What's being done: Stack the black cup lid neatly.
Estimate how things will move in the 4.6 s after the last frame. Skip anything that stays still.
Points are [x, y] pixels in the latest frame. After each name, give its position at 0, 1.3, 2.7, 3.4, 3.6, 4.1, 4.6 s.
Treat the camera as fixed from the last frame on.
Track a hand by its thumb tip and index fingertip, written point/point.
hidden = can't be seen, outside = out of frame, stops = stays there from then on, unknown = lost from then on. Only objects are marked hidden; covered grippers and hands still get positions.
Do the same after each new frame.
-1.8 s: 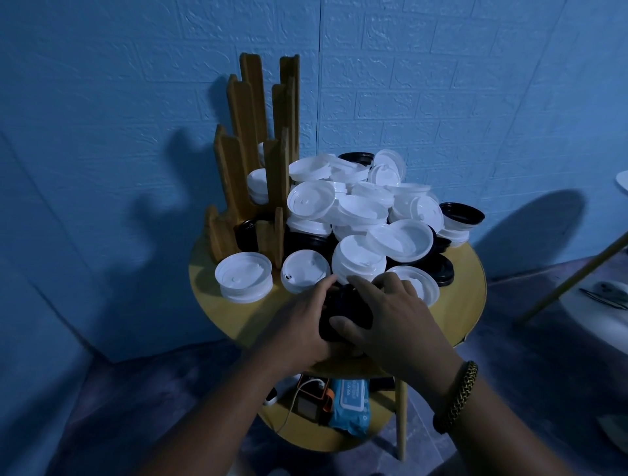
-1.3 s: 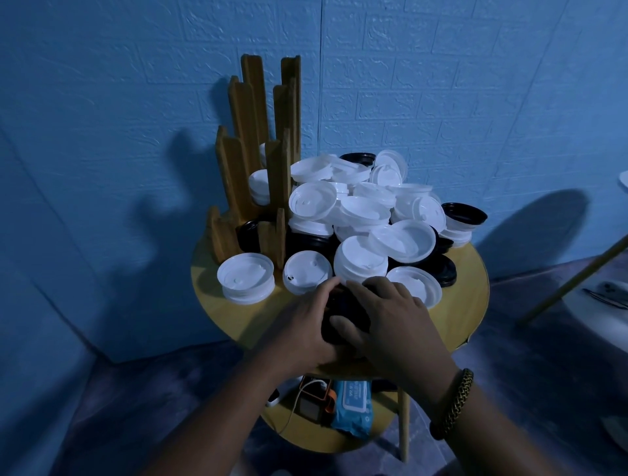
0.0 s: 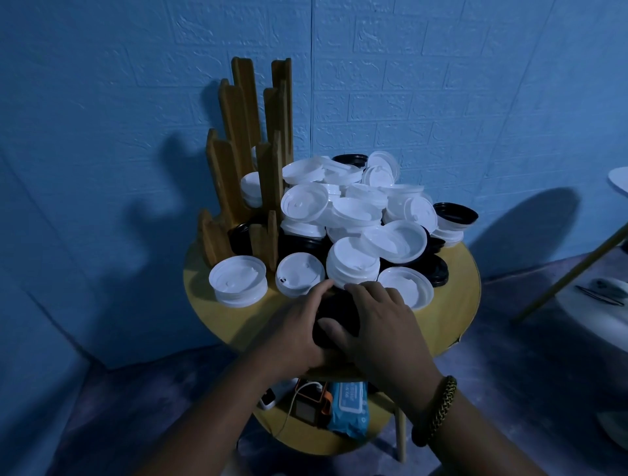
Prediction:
black cup lid: [338, 311] [344, 312] [376, 304] [348, 313] [347, 315] [342, 316] [350, 318]
left hand: [348, 346]/[337, 274] [354, 355]/[335, 287] [360, 358]/[343, 287] [352, 354]/[338, 279] [353, 356]/[341, 283] [352, 349]/[347, 290] [356, 360]/[345, 287]
right hand: [324, 319]/[340, 288] [323, 327]/[339, 295] [367, 302]/[371, 284] [337, 330]/[333, 285] [339, 332]/[335, 287] [339, 330]/[336, 286] [351, 335]/[334, 294]

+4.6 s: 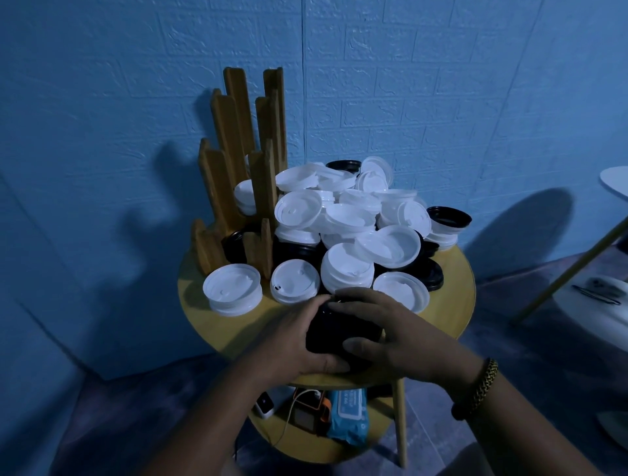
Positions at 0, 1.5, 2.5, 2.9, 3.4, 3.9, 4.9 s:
stack of black cup lids: [336, 337] [336, 333] [346, 325] [345, 325] [346, 324] [345, 325] [333, 335]
black cup lid: [343, 325] [342, 321] [346, 312] [347, 312] [346, 312] [347, 312] hidden
black cup lid: [448, 217] [448, 217] [444, 214] [441, 211] [447, 209] [474, 191] [340, 322]
left hand: [350, 367]/[339, 294] [348, 358]/[331, 280] [349, 341]/[339, 290] [347, 341]/[339, 290] [349, 340]/[340, 290] [349, 341]/[339, 290] [347, 351]/[330, 281]
right hand: [345, 342]/[328, 301] [335, 342]/[336, 291] [454, 231]/[445, 221] [453, 225]/[445, 215] [456, 218]/[454, 207] [486, 203]/[498, 194] [338, 341]/[368, 305]

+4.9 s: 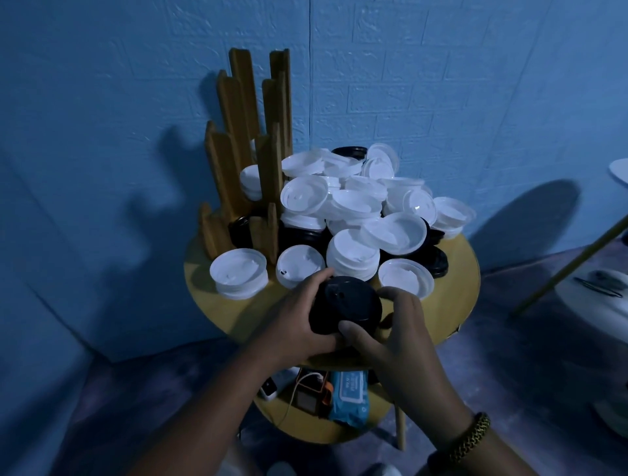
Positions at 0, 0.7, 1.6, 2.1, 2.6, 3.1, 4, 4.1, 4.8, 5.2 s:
black cup lid: [348, 303] [344, 308] [365, 272] [365, 262] [361, 264] [360, 271] [362, 294] [359, 305] [348, 315] [346, 312]
left hand: [352, 334]/[336, 266] [352, 349]/[340, 268] [334, 262]/[342, 239] [356, 265]/[346, 239] [353, 267]/[342, 240] [344, 268]/[340, 242] [357, 358]/[333, 270] [356, 357]/[333, 271] [354, 360]/[338, 274] [354, 357]/[342, 277]
right hand: [344, 323]/[374, 289] [335, 326]/[339, 276] [345, 297]/[357, 237] [368, 256]/[370, 233] [365, 266]/[369, 240] [360, 271]/[366, 249] [357, 289]/[362, 281] [353, 295]/[358, 283] [337, 333]/[330, 283] [341, 335]/[327, 284]

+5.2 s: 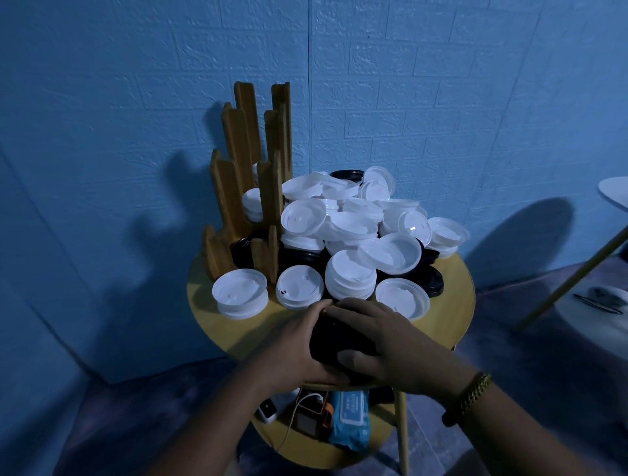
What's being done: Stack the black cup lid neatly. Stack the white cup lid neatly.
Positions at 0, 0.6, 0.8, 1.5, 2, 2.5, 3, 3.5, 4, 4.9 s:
stack of black cup lids: [339, 343] [337, 341] [337, 342] [343, 342] [312, 342] [234, 332] [250, 333] [295, 328] [289, 327] [295, 327]
black cup lid: [343, 332] [340, 331] [340, 332] [347, 332] [314, 332] [236, 321] [253, 322] [297, 316] [292, 313] [298, 314]
left hand: [352, 377]/[340, 297] [351, 373]/[346, 306] [351, 373]/[343, 303] [348, 374]/[336, 295] [321, 379]/[314, 300] [243, 372]/[230, 292] [261, 373]/[247, 291] [303, 366]/[284, 280] [232, 322]/[235, 294] [250, 320]/[238, 305]
right hand: [339, 355]/[325, 305] [342, 346]/[334, 317] [341, 345]/[335, 319] [336, 348]/[347, 312] [312, 358]/[318, 300] [246, 348]/[250, 298] [263, 349]/[269, 298] [294, 351]/[308, 300] [289, 345]/[305, 297] [296, 347]/[312, 297]

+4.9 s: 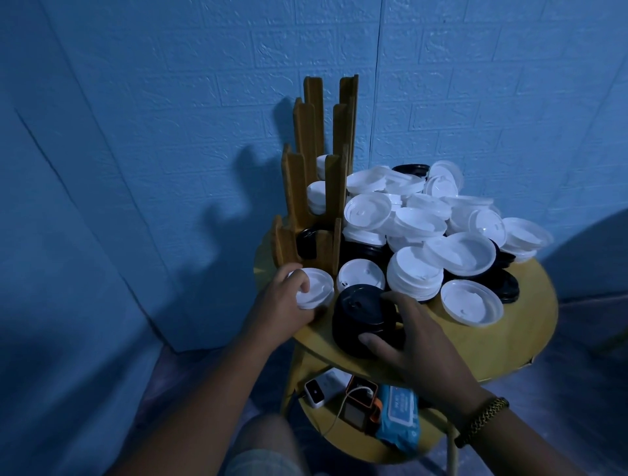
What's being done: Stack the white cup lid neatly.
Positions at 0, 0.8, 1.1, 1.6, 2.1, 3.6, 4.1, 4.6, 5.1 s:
stack of black cup lids: [363, 319] [291, 286] [301, 285] stops
black cup lid: [365, 306] [290, 277] [299, 273] stops
stack of white cup lids: [312, 293] [244, 295] [277, 298] [419, 328] [391, 325] [392, 343] [406, 344] stops
white cup lid: [311, 285] [242, 286] [274, 292] [402, 314] [450, 354] [437, 334] [409, 334] stops
left hand: [313, 307]/[303, 292] [254, 312]/[230, 296] [292, 323]/[265, 302] [426, 345]/[401, 318] [395, 309]/[380, 293] [413, 371]/[370, 291] [413, 372]/[378, 288] [406, 366]/[379, 292] [397, 361]/[395, 303]
right hand: [362, 338]/[378, 291] [289, 297]/[307, 266] [324, 300]/[318, 280] [452, 320]/[445, 310] [451, 344]/[463, 312] [435, 363]/[442, 317] [409, 359]/[406, 322] [406, 361]/[413, 314] [405, 367]/[410, 322]

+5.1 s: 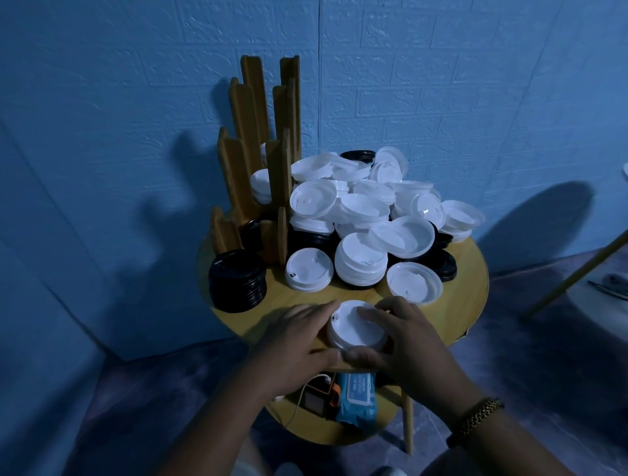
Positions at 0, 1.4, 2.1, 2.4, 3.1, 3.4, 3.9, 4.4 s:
stack of white cup lids: [356, 330] [358, 316] [358, 317] [358, 317] [354, 331] [355, 332] [355, 327] [355, 327]
white cup lid: [391, 237] [393, 231] [399, 239] [410, 243] [373, 316] [371, 317] [356, 319] [356, 320]
left hand: [344, 348]/[340, 290] [355, 324]/[344, 283] [355, 323]/[343, 282] [355, 324]/[343, 284] [358, 353]/[344, 281] stops
right hand: [349, 354]/[356, 307] [394, 250]/[387, 237] [420, 239]/[414, 230] [433, 254]/[436, 230] [373, 334]/[383, 293] [374, 331]/[383, 294] [349, 341]/[366, 299] [353, 339]/[364, 302]

